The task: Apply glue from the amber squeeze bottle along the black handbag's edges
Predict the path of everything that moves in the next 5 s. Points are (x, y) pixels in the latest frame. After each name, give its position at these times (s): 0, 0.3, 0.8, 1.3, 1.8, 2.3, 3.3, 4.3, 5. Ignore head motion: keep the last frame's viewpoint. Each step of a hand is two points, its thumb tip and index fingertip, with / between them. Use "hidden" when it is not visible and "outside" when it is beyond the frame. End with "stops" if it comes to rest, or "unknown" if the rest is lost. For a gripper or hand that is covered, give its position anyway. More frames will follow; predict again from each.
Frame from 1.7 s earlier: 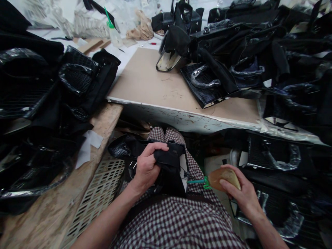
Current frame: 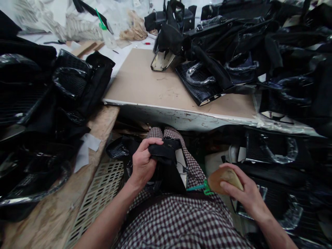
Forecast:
amber squeeze bottle with green nozzle: (223, 181) (246, 168) (258, 176) (243, 166) (232, 155) (232, 156) (235, 166) (234, 167) (236, 169)
black handbag with wrapped handles: (156, 167) (158, 146) (171, 160) (173, 149) (173, 148) (174, 148) (175, 157) (175, 156) (176, 155)
left hand: (158, 151)/(163, 147) (149, 123)/(155, 120) (177, 176)/(186, 174) (177, 158)/(188, 157) (180, 155)/(190, 156) (180, 156)/(192, 156) (181, 169)/(191, 170) (183, 168)/(192, 167) (182, 165)/(192, 164)
right hand: (220, 181)/(221, 169) (254, 165)/(239, 158) (270, 175)/(257, 164) (241, 164)/(246, 157) (230, 156)/(236, 147) (230, 158)/(236, 148) (235, 163)/(234, 162) (233, 163)/(236, 160) (235, 167)/(240, 163)

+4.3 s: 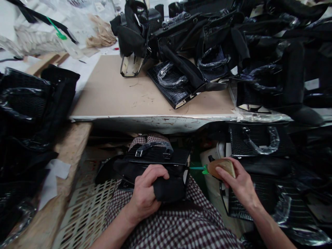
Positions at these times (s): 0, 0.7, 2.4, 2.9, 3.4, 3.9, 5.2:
amber squeeze bottle with green nozzle: (220, 169) (222, 171) hidden (255, 181) (225, 170) (223, 163) (215, 151)
black handbag with wrapped handles: (150, 173) (151, 171) (142, 157) (126, 173) (146, 208) (138, 210) (137, 187)
left hand: (161, 185)/(169, 183) (160, 182)/(169, 179) (149, 150)/(152, 150) (103, 176)/(98, 178) (121, 192)/(120, 190) (169, 212)/(168, 191) (171, 176)/(175, 176)

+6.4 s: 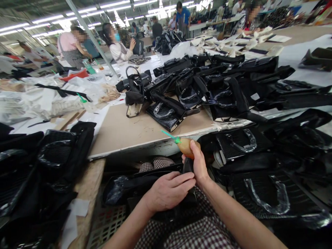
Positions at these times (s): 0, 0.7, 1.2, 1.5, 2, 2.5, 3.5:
amber squeeze bottle with green nozzle: hidden (226, 174) (214, 165) (213, 164) (214, 168) stops
black handbag with wrapped handles: (153, 188) (158, 184) (167, 184) stops
left hand: (186, 189)/(195, 187) (166, 160)/(169, 161) (177, 158)/(183, 156) (176, 158)/(183, 154) (177, 158)/(183, 155) stops

